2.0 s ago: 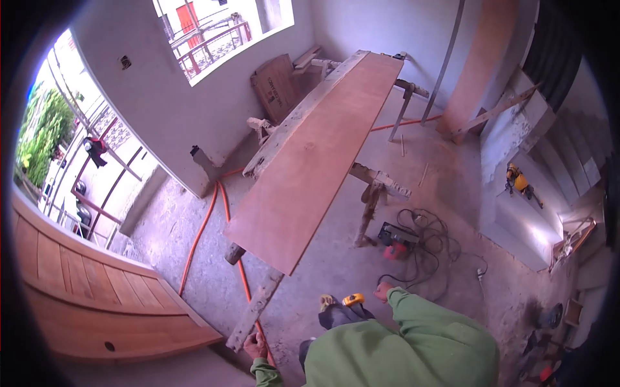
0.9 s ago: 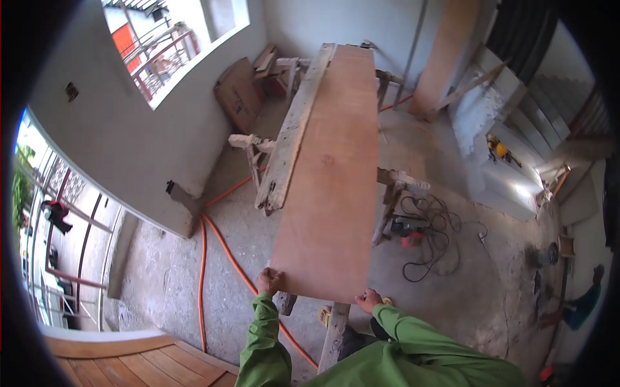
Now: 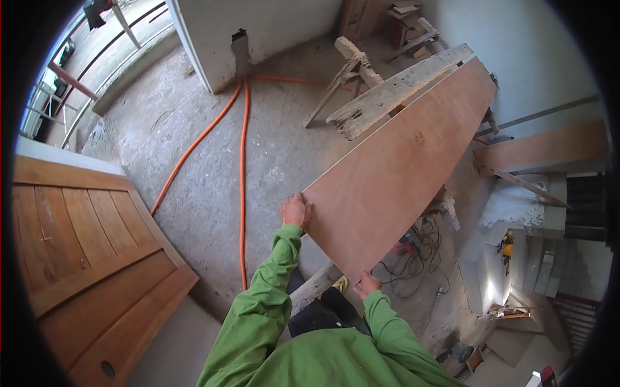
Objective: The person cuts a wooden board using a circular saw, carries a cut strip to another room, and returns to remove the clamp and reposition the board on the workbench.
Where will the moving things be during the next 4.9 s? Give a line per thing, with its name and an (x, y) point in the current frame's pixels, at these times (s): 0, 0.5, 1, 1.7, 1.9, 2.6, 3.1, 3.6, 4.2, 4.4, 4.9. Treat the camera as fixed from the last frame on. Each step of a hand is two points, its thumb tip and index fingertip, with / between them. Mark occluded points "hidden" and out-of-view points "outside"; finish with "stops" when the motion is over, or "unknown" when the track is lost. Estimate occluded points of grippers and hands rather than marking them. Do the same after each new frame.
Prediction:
left hand: (309, 204)/(299, 196) (310, 205)/(300, 198) (311, 205)/(302, 200) (296, 201)/(292, 195) (272, 207)/(273, 207) (336, 242)/(314, 244) (331, 243)/(318, 245) (330, 240)/(311, 239) (328, 269)/(318, 269) (351, 292)/(341, 297) (411, 306)/(409, 298)
right hand: (362, 270)/(361, 271) (364, 272)/(361, 273) (363, 268)/(361, 271) (363, 269)/(361, 270) (364, 269)/(361, 271) (364, 268)/(360, 275) (363, 268)/(360, 275) (377, 290)/(378, 296) (397, 331)/(389, 331) (383, 329)/(379, 324) (391, 335)/(387, 333)

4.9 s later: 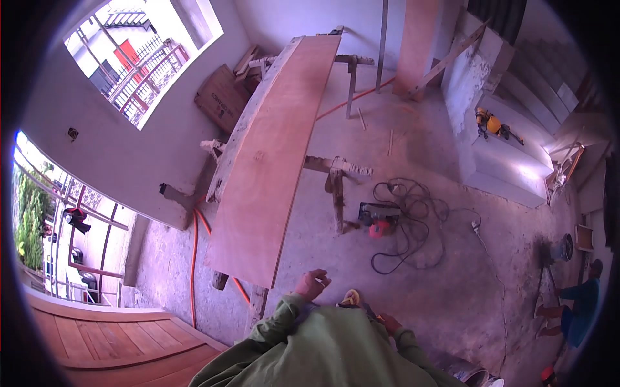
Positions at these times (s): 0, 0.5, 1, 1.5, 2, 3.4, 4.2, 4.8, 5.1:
long plywood board: (270, 157) (270, 157) (270, 157) (270, 157) (270, 157) (270, 157) (320, 51) stops
yellow tape measure: hidden hidden (406, 324) (446, 240) (466, 163) (326, 58) (296, 54) stops
dark pencil: hidden hidden (327, 242) hidden hidden (326, 54) (296, 50) stops
left hand: (328, 280)/(325, 274) (331, 273)/(330, 268) (335, 241)/(333, 238) (422, 209)/(420, 196) (466, 143)/(460, 149) (329, 53)/(326, 56) (301, 50)/(295, 53) stops
right hand: (376, 318)/(376, 318) (377, 319)/(379, 320) (402, 315)/(402, 317) (420, 318)/(420, 321) (471, 150)/(467, 152) (370, 57)/(370, 60) (337, 42)/(339, 46) stops

